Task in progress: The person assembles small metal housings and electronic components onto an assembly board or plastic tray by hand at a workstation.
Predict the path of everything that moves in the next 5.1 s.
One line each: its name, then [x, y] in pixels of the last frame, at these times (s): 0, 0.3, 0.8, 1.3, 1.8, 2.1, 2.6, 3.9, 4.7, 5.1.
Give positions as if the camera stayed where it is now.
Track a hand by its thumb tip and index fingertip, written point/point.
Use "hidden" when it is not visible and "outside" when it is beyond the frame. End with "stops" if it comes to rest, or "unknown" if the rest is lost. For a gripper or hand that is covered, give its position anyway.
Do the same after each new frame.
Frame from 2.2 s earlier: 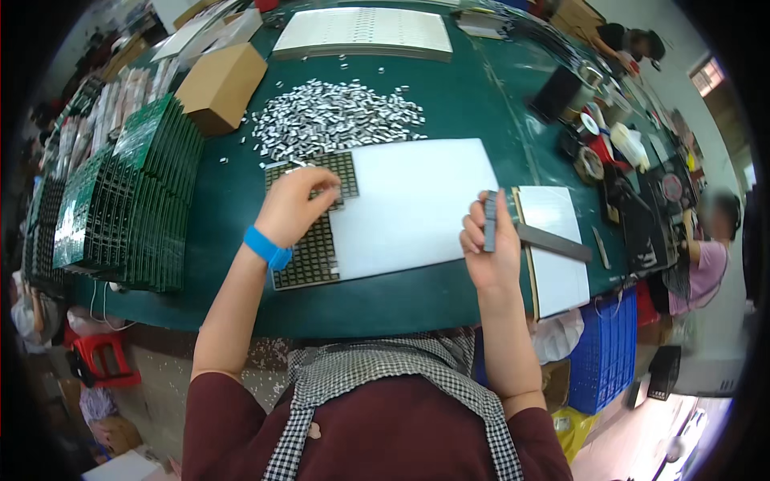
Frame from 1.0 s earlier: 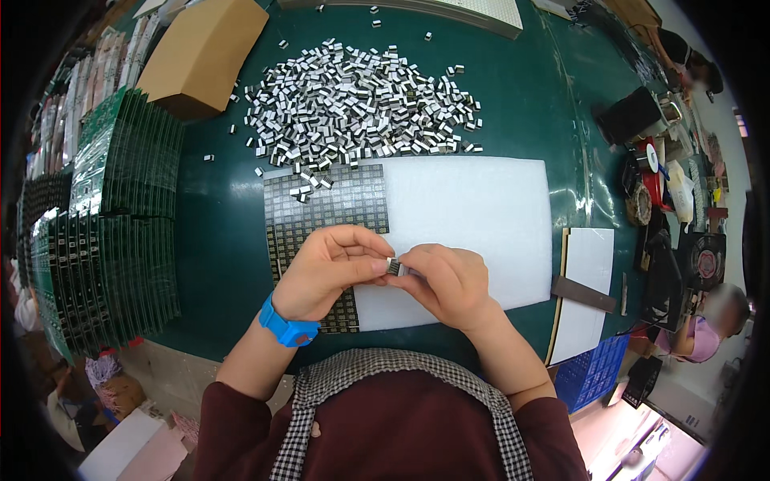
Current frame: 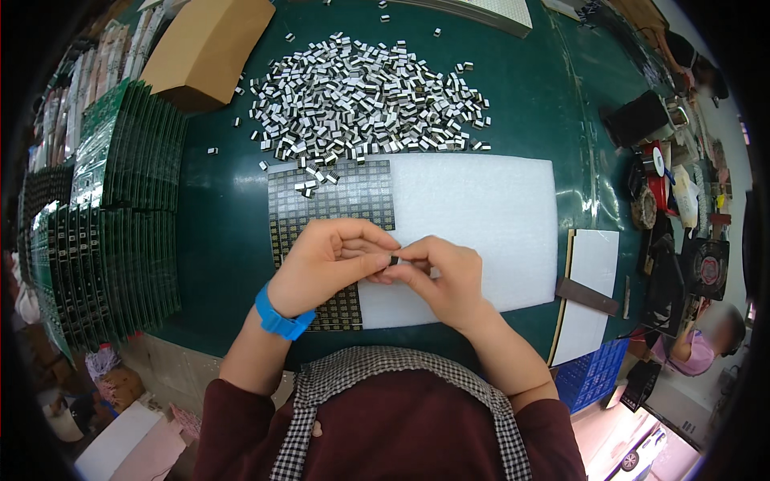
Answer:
black foam pad strip with white backing: [403, 261] [399, 266] [416, 245] [410, 252] [403, 274] [404, 274] [406, 275] [436, 246] [430, 244] [406, 252]
small metal-cased component: hidden hidden hidden hidden [393, 270] [395, 271] [391, 267] hidden [333, 190] [333, 190]
small metal-cased component: hidden hidden hidden hidden hidden hidden hidden hidden [370, 232] [390, 256]
left hand: [382, 265]/[396, 252] [380, 265]/[395, 252] [357, 255]/[362, 236] [362, 259]/[370, 236] [382, 264]/[386, 227] [388, 265]/[390, 231] [384, 262]/[386, 235] [332, 203]/[334, 179] [361, 243]/[369, 230] [382, 252]/[377, 218]
right hand: [383, 278]/[400, 263] [386, 278]/[402, 262] [403, 254]/[415, 238] [398, 262]/[413, 247] [384, 283]/[406, 266] [386, 282]/[406, 266] [386, 280]/[400, 265] [431, 223]/[411, 205] [436, 217]/[407, 203] [402, 266]/[395, 228]

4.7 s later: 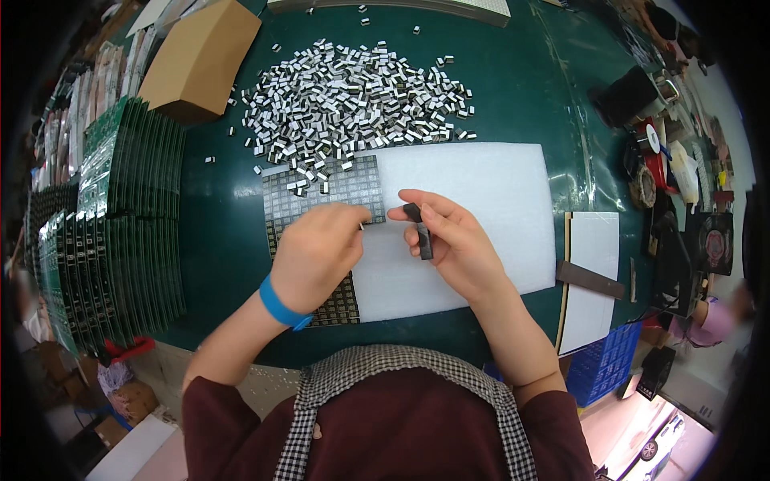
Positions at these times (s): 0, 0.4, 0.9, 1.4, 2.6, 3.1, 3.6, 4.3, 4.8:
black foam pad strip with white backing: [422, 233] [397, 241] [408, 242] [402, 247] [391, 250] [398, 245] stops
small metal-cased component: [362, 225] [382, 246] [379, 243] [383, 248] [379, 241] [382, 244] stops
left hand: [354, 237]/[361, 223] [373, 242]/[368, 211] [368, 241]/[368, 210] [372, 242]/[371, 210] [369, 249]/[372, 231] [374, 255]/[379, 232] stops
right hand: [425, 205]/[398, 194] [395, 255]/[384, 218] [403, 251]/[393, 214] [394, 252]/[392, 217] [389, 256]/[391, 236] stops

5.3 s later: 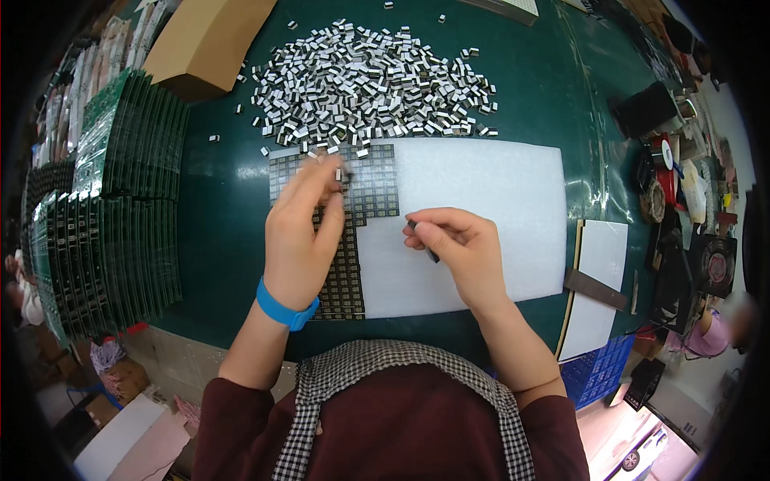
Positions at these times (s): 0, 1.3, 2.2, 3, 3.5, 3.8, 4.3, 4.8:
black foam pad strip with white backing: [425, 242] [414, 243] [402, 247] [417, 231] [436, 209] [425, 231] [425, 237] [417, 238]
small metal-cased component: hidden [391, 241] [388, 244] [356, 205] hidden hidden hidden hidden
small metal-cased component: hidden hidden hidden hidden hidden [396, 219] [405, 233] [403, 233]
left hand: [336, 198]/[342, 169] [382, 239]/[389, 226] [380, 240]/[388, 229] [346, 211]/[355, 190] [384, 230]/[395, 210] [385, 216]/[393, 204] [395, 231]/[400, 219] [400, 236]/[404, 224]
right hand: [419, 227]/[408, 218] [407, 250]/[407, 233] [403, 251]/[404, 240] [414, 239]/[413, 221] [430, 221]/[434, 201] [424, 237]/[428, 220] [416, 240]/[420, 226] [412, 243]/[414, 229]

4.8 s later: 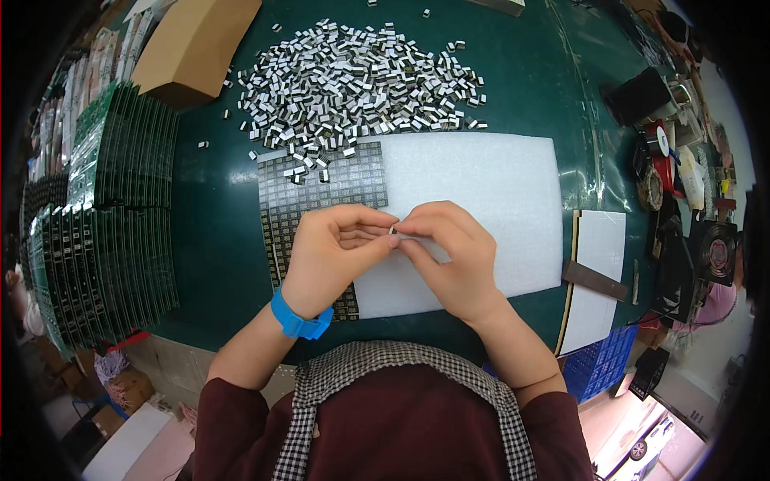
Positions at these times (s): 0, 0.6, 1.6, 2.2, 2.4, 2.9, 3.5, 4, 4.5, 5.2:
black foam pad strip with white backing: [408, 236] [429, 227] [417, 234] [399, 233] [425, 226] [409, 216] [407, 237] [387, 249] [409, 214] [401, 233]
small metal-cased component: hidden hidden [398, 231] [372, 227] hidden hidden hidden hidden hidden hidden
small metal-cased component: hidden hidden hidden hidden hidden hidden [389, 236] [377, 248] hidden hidden
left hand: [390, 234]/[395, 222] [362, 221]/[369, 193] [381, 228]/[389, 217] [362, 228]/[371, 215] [338, 186]/[332, 155] [351, 226]/[362, 204] [380, 229]/[383, 205] [376, 245]/[383, 216] [349, 228]/[354, 204] [375, 227]/[373, 190]
right hand: [403, 241]/[404, 226] [428, 206]/[422, 202] [406, 240]/[406, 211] [400, 239]/[393, 220] [426, 212]/[419, 204] [416, 220]/[407, 201] [400, 243]/[403, 213] [392, 257]/[379, 231] [416, 214]/[406, 205] [402, 238]/[397, 211]

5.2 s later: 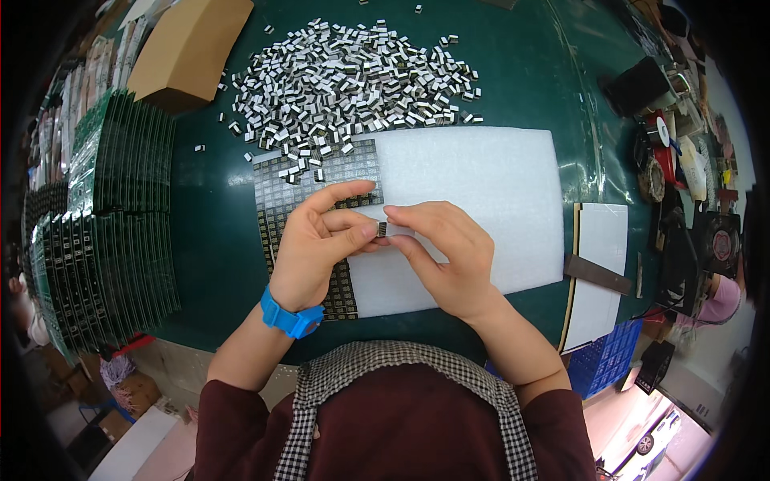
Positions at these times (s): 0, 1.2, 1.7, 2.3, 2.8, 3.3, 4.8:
black foam pad strip with white backing: [397, 230] [399, 228] [398, 230] [412, 214] [423, 202] [412, 216] [410, 207]
left hand: [371, 225]/[369, 187] [371, 221]/[365, 187] [373, 225]/[369, 191] [374, 240]/[373, 196] [369, 219]/[383, 192] [375, 213]/[384, 201] [363, 217]/[379, 188]
right hand: [399, 235]/[392, 208] [400, 233]/[397, 207] [398, 234]/[395, 208] [394, 248]/[378, 221] [432, 194]/[421, 186] [414, 221]/[411, 190] [411, 218]/[422, 175]

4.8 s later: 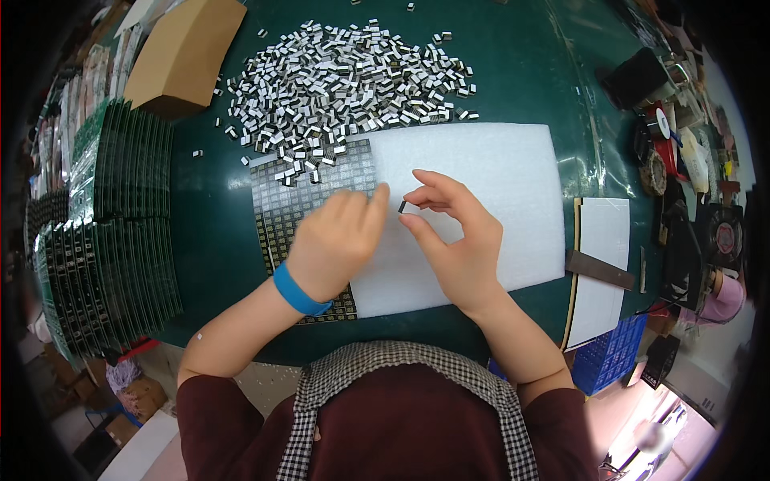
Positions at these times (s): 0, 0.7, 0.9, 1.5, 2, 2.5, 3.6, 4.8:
black foam pad strip with white backing: [405, 207] [395, 224] [398, 218] [403, 203] [396, 222] [392, 223] [397, 217] hidden
small metal-cased component: hidden hidden hidden hidden [385, 220] [385, 221] [357, 206] hidden
left hand: [359, 218]/[374, 188] [380, 220]/[378, 190] [376, 229]/[376, 190] [350, 221]/[370, 196] [375, 215]/[377, 191] [380, 222]/[378, 193] [350, 219]/[352, 173] [276, 127]/[286, 83]
right hand: [408, 217]/[417, 174] [402, 228]/[400, 192] [394, 239]/[381, 210] [409, 209]/[403, 192] [402, 225]/[400, 189] [401, 229]/[394, 196] [404, 224]/[409, 178] [567, 250]/[566, 229]

